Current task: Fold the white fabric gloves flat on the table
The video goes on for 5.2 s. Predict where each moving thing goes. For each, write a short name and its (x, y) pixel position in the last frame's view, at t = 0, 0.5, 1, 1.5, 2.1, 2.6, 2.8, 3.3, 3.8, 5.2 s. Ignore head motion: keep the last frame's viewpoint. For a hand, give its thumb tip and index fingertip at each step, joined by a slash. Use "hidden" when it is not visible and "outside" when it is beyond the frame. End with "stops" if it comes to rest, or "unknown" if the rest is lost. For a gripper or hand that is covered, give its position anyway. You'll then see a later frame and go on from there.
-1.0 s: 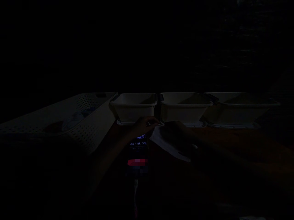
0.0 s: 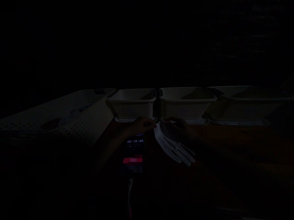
white fabric glove: (171, 143) (167, 142) (167, 143) (169, 146) (168, 146) (165, 143) (163, 141) (163, 142) (162, 139) (160, 137)
left hand: (156, 126)/(156, 127) (155, 123)/(157, 122) (154, 122)/(155, 123) (155, 123)/(155, 124) (155, 122)/(155, 124) (156, 122)/(156, 122) (155, 121)/(155, 120) (156, 122)/(157, 123) (156, 119)/(155, 122) (152, 116)/(153, 118)
right hand: (168, 123)/(165, 123) (170, 119)/(167, 121) (170, 119)/(170, 125) (171, 117)/(173, 126) (170, 119)/(171, 126) (166, 123)/(165, 126) (166, 125)/(166, 129) (164, 128)/(161, 128) (165, 127)/(165, 129) (166, 125)/(168, 130)

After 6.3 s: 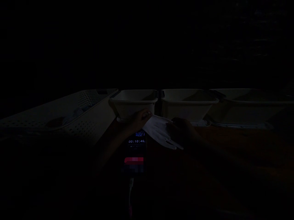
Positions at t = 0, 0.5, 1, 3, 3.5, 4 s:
right hand: (169, 125)/(169, 128) (168, 127)/(168, 126) (170, 123)/(171, 121) unknown

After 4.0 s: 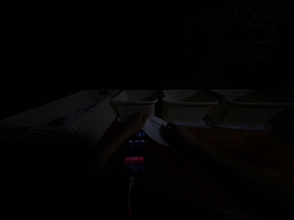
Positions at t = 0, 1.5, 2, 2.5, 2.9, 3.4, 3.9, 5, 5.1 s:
right hand: (164, 135)/(166, 129) (167, 134)/(168, 135) (166, 135)/(170, 136) unknown

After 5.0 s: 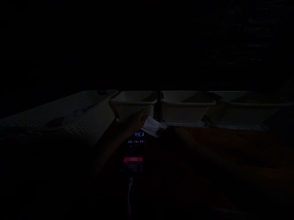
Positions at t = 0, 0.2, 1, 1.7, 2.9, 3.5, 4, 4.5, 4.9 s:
white fabric glove: (155, 128) (155, 128) (154, 127) (156, 127) (162, 141) (161, 134) (160, 135) (160, 137) (161, 130)
left hand: (148, 115)/(148, 116) (148, 115)/(148, 116) (148, 115)/(148, 117) (147, 115)/(147, 117) (155, 119)/(156, 119) (150, 114)/(150, 115) (150, 116)/(151, 117) (153, 117)/(155, 117) (151, 114)/(151, 115)

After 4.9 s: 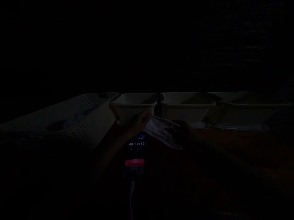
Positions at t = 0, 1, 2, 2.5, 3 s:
white fabric glove: (162, 132) (172, 137) (164, 137) (162, 138) (159, 140)
left hand: (151, 116)/(151, 117) (155, 126)/(155, 126) (153, 129)/(152, 129) (155, 129)/(155, 128) (155, 137)/(156, 134)
right hand: (168, 129)/(167, 129) (173, 129)/(176, 135) (164, 139)/(157, 133) (164, 145)/(160, 134) (163, 141)/(156, 133)

